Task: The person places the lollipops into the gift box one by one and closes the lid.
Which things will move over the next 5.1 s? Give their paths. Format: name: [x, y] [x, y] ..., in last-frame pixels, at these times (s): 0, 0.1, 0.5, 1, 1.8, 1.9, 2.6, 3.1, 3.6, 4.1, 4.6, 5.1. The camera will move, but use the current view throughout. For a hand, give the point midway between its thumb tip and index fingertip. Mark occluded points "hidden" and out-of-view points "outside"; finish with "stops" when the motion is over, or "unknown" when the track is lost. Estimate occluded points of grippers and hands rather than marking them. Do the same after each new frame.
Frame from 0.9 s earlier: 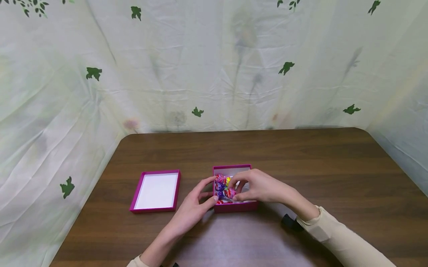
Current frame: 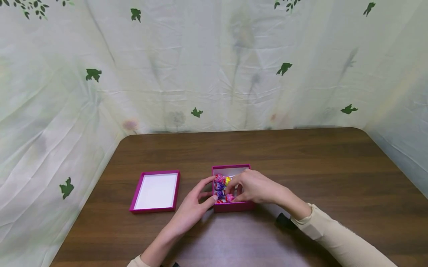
magenta gift box lid: [156, 191] [156, 191] [156, 191] [156, 191] [156, 191] [156, 191] [156, 191] [156, 191] [155, 192] [153, 200] [153, 195] [167, 190]
left hand: [211, 186] [211, 186] [212, 186] [211, 186] [212, 186] [211, 186] [148, 180] [131, 190] [131, 193] [129, 200] [128, 197] [138, 191]
right hand: [225, 199] [226, 198] [227, 197] [225, 196] [225, 183] [224, 183] [182, 195] [168, 196] [167, 198] [166, 201] [170, 198] [186, 191]

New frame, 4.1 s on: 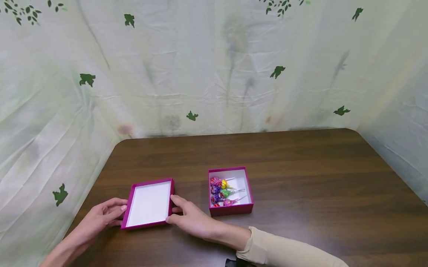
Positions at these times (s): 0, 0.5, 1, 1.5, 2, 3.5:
magenta gift box lid: [148, 204] [149, 200] [162, 194] [188, 185] [212, 178] [229, 178]
left hand: [124, 205] [123, 202] [134, 195] [157, 183] [181, 177] [202, 180]
right hand: [162, 205] [165, 202] [182, 195] [205, 184] [229, 173] [241, 173]

